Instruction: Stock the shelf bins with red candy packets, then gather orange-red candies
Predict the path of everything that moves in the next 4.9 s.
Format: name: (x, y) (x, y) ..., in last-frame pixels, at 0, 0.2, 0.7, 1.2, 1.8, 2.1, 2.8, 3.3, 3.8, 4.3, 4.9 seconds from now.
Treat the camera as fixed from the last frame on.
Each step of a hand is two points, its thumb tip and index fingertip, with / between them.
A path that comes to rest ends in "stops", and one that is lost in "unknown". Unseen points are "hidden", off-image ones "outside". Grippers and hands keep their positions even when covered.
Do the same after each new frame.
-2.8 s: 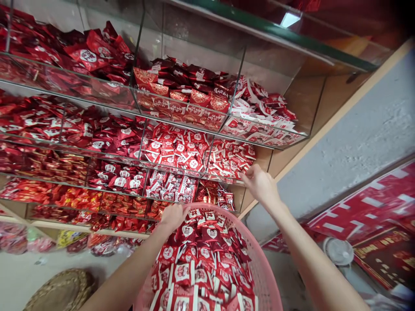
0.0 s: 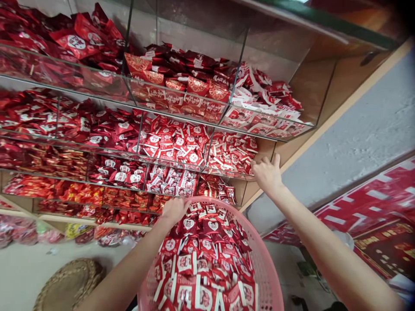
pink plastic basket: (209, 268) (211, 271) (212, 272) (212, 272) (210, 273) (210, 275) (207, 269) (208, 262) (208, 259) (211, 273) (210, 277)
red and white candy packet: hidden hidden hidden (249, 166) (258, 169) (232, 235) (238, 192) (240, 170) (227, 165) hidden hidden
red and white candy packet: hidden hidden hidden hidden hidden hidden hidden hidden hidden (204, 298) (198, 307)
right hand: (257, 166)/(254, 167) (256, 166)/(254, 167) (254, 165)/(251, 168) (247, 165)/(247, 165) (267, 165)/(260, 162) (248, 228)/(240, 225) unknown

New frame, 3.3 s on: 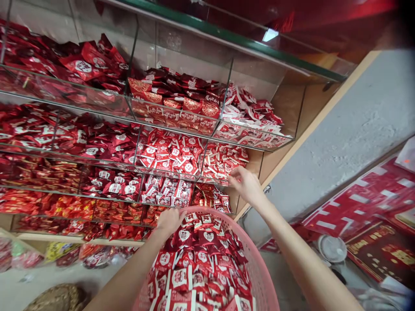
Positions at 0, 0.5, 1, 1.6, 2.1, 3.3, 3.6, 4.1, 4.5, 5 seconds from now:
pink plastic basket: (205, 275) (204, 272) (208, 287) (207, 291) (208, 289) (205, 278) (206, 284) (206, 288) stops
red and white candy packet: (233, 179) (221, 174) hidden hidden hidden hidden hidden hidden hidden hidden
red and white candy packet: hidden hidden outside outside outside (227, 177) (225, 178) hidden hidden hidden
right hand: (230, 176)/(229, 176) (216, 173)/(224, 172) (229, 171)/(237, 176) outside outside (220, 176)/(227, 183) (220, 178)/(227, 182) (221, 177)/(228, 181) (234, 173)/(234, 171) (254, 309)/(242, 283)

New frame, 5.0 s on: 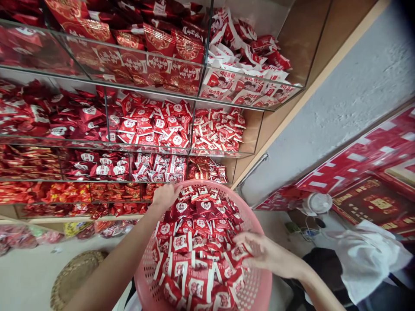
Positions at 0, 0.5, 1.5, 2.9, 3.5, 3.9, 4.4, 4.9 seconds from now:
pink plastic basket: (203, 251) (203, 248) (206, 234) (203, 248) (202, 243) (204, 236) stops
red and white candy packet: (240, 252) (243, 267) (230, 147) hidden hidden hidden hidden hidden
red and white candy packet: hidden hidden hidden (228, 267) (227, 198) (210, 138) (209, 129) hidden
right hand: (247, 263)/(236, 243) (261, 273)/(236, 260) (226, 153)/(230, 147) (241, 277)/(221, 248) (230, 204)/(221, 197) (210, 141)/(210, 136) (206, 144)/(207, 136) (220, 133)/(219, 135)

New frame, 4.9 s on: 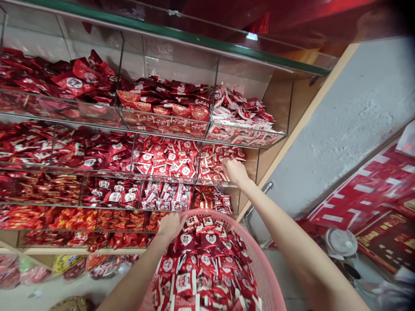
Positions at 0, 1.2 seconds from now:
pink plastic basket: (211, 276) (212, 297)
right hand: (225, 165)/(224, 167) (230, 291)/(226, 277)

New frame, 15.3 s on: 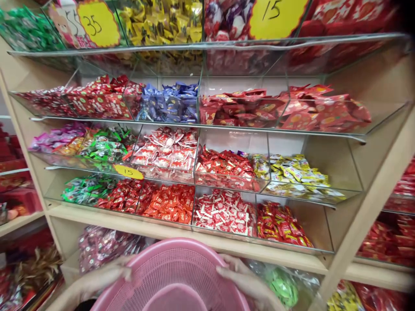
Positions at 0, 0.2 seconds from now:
left hand: (126, 278)/(145, 261) (136, 270)/(149, 261)
right hand: (219, 269)/(210, 258) (210, 265)/(203, 262)

